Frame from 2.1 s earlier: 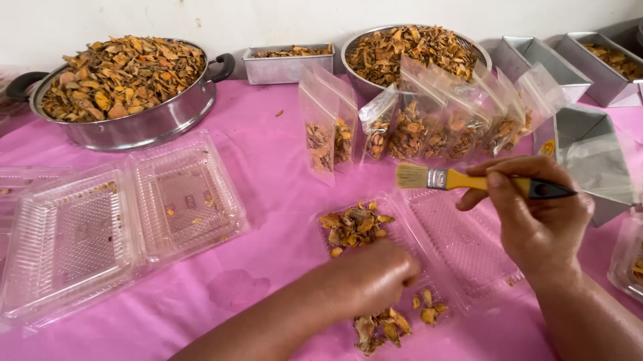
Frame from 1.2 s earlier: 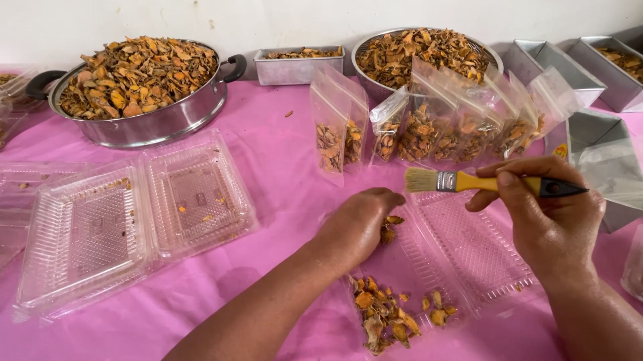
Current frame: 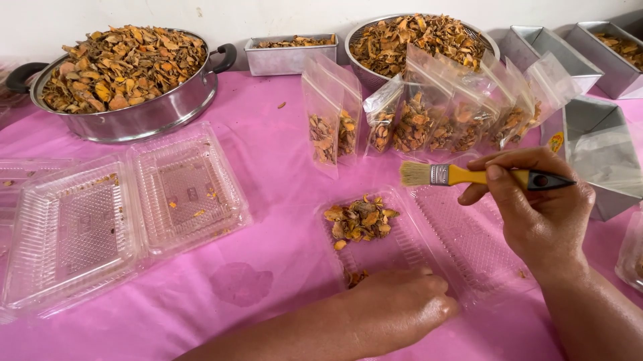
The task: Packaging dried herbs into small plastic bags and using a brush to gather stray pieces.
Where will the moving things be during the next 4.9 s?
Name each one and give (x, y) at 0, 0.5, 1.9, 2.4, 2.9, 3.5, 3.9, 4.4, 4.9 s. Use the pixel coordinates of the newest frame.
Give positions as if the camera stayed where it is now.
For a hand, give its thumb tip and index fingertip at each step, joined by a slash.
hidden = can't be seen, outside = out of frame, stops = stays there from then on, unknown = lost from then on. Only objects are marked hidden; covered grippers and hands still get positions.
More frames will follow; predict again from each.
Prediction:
yellow-handled paintbrush: (482, 176) (490, 173) (489, 170) (484, 171) (488, 171) (490, 172) (503, 175) (513, 195) (514, 171)
thin dried herb slice: hidden hidden hidden hidden hidden hidden (392, 232) (397, 231) (402, 202)
left hand: (440, 320)/(436, 321) (408, 265)/(436, 265) (394, 233)/(414, 232) (361, 297)/(378, 312) (367, 292)/(382, 307) (386, 285)/(404, 271) (392, 223)/(398, 199) (391, 226)/(407, 192) (388, 204)/(400, 178)
right hand: (491, 167)/(494, 171) (503, 165)/(503, 165) (500, 162)/(499, 160) (495, 162)/(496, 161) (498, 161)/(500, 159) (501, 160)/(503, 160) (537, 168)/(527, 165) (551, 173)/(541, 176) (556, 157)/(540, 163)

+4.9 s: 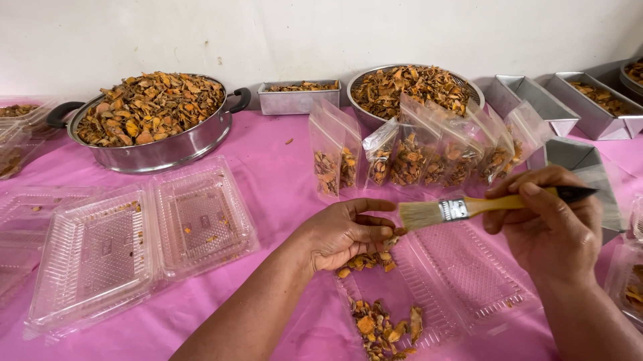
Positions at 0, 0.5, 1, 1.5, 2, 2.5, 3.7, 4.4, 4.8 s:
yellow-handled paintbrush: (492, 205) (485, 210) (488, 220) (488, 198) (481, 205) (483, 203) (469, 211) (481, 205) (481, 206)
thin dried herb slice: (398, 232) (392, 227) (398, 251) (399, 248) hidden hidden hidden hidden hidden
long brown dried herb slice: (416, 322) (416, 322) (416, 322) (416, 322) (416, 322) (416, 322) (416, 322) (416, 322) (414, 300)
left hand: (385, 233)/(396, 209) (385, 225)/(392, 206) (397, 240)/(399, 195) (398, 240)/(394, 173) (364, 222)/(383, 189) (391, 252)/(407, 248) (380, 233)/(388, 234) (409, 328)/(432, 317) (386, 327)/(391, 332)
right hand: (526, 193)/(514, 198) (514, 194)/(506, 198) (508, 199)/(506, 200) (517, 184)/(509, 188) (502, 183)/(506, 186) (502, 183)/(506, 186) (485, 199)/(481, 197) (492, 189)/(493, 192) (492, 191)/(491, 195)

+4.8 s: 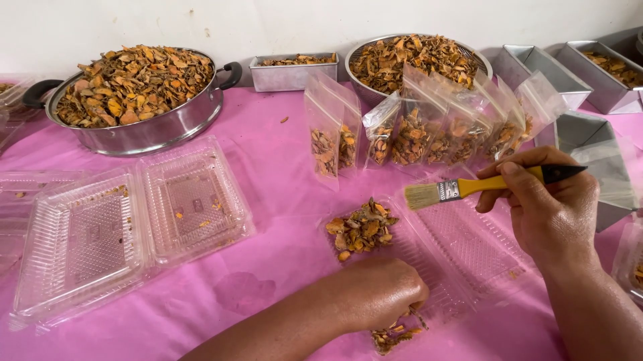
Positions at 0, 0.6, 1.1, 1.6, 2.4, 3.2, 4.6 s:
yellow-handled paintbrush: (490, 183) (494, 183) (499, 180) (504, 178) (488, 206) (466, 198) (471, 198)
long brown dried herb slice: (416, 282) (415, 249) (408, 218) (401, 210) (403, 220) hidden hidden
left hand: (388, 308)/(392, 314) (413, 260)/(417, 257) (401, 224)/(409, 221) (397, 204)/(406, 209) (406, 224)/(405, 223) (378, 196)/(383, 172) (364, 294)/(371, 308)
right hand: (503, 167)/(501, 172) (507, 166)/(506, 170) (516, 163)/(510, 169) (523, 160)/(518, 170) (505, 196)/(498, 197) (489, 199)/(473, 191) (480, 187)/(477, 189)

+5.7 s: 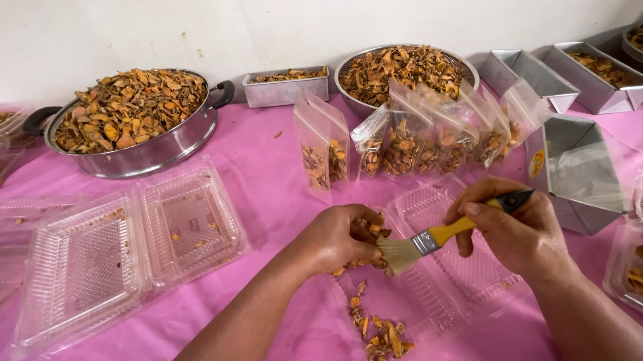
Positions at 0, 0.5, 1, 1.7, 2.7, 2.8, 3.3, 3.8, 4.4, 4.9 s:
yellow-handled paintbrush: (456, 229) (468, 213) (464, 209) (449, 216) (457, 209) (455, 209) (455, 210) (453, 211) (457, 209) (449, 220)
left hand: (379, 257)/(384, 231) (375, 231)/(376, 205) (365, 223)/(366, 209) (362, 296)/(368, 302) (353, 287)/(355, 290) (349, 284)/(356, 292) (353, 304)/(356, 296) (361, 303)/(368, 311) (365, 298)/(363, 305) (363, 209)/(363, 201)
right hand: (471, 210)/(457, 213) (492, 197)/(481, 198) (478, 192)/(471, 192) (449, 198)/(441, 208) (461, 192)/(458, 198) (461, 193)/(459, 197) (459, 192)/(454, 199) (458, 192)/(455, 199) (461, 193)/(455, 196) (470, 206)/(460, 205)

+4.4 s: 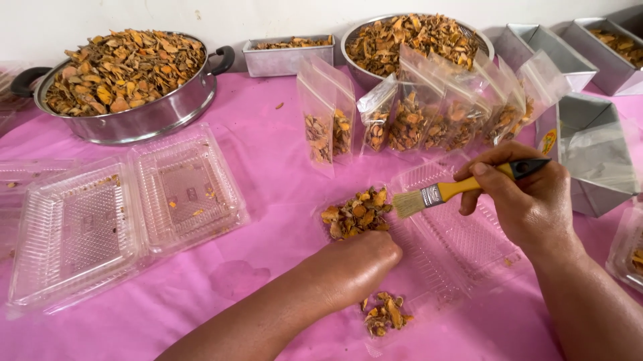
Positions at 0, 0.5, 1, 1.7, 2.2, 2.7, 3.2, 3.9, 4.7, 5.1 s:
yellow-handled paintbrush: (468, 185) (462, 194) (473, 171) (473, 170) (474, 173) (474, 174) (475, 172) (480, 171) (473, 205) (496, 160)
left hand: (367, 273)/(365, 280) (369, 183)/(369, 175) (329, 212)/(357, 196) (354, 296)/(394, 288) (372, 292)/(390, 305) (378, 308)/(384, 313) (416, 314)/(394, 327) (394, 288)/(405, 301) (377, 183)/(377, 175) (388, 193)/(388, 186)
right hand: (474, 168)/(467, 172) (486, 180)/(475, 178) (489, 159)/(485, 161) (486, 155)/(484, 161) (484, 159)/(483, 164) (484, 160)/(483, 164) (485, 158)/(484, 164) (493, 157)/(493, 161) (494, 188)/(482, 191) (526, 153)/(518, 152)

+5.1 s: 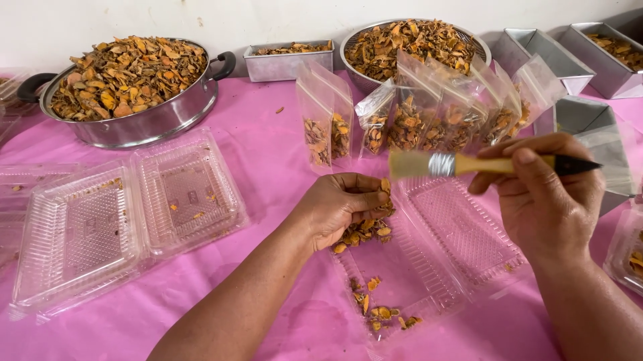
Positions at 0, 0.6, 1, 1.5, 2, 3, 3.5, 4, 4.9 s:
yellow-handled paintbrush: (490, 165) (475, 185) (475, 184) (471, 183) (442, 229) (419, 246) (418, 248) stops
small yellow dried herb slice: (386, 187) (379, 202) hidden hidden hidden hidden hidden hidden hidden
left hand: (385, 198)/(385, 190) (357, 202)/(377, 201) (357, 216)/(379, 208) (376, 227)/(387, 224) (348, 306)/(376, 291) (372, 330)/(391, 327) (387, 342)/(408, 345) (349, 341)/(378, 355) (370, 340)/(372, 356)
right hand: (519, 158)/(512, 157) (492, 170)/(487, 170) (490, 167)/(488, 170) (481, 167)/(480, 174) (443, 214)/(437, 220) (418, 239)/(408, 241) (416, 240)/(406, 242) stops

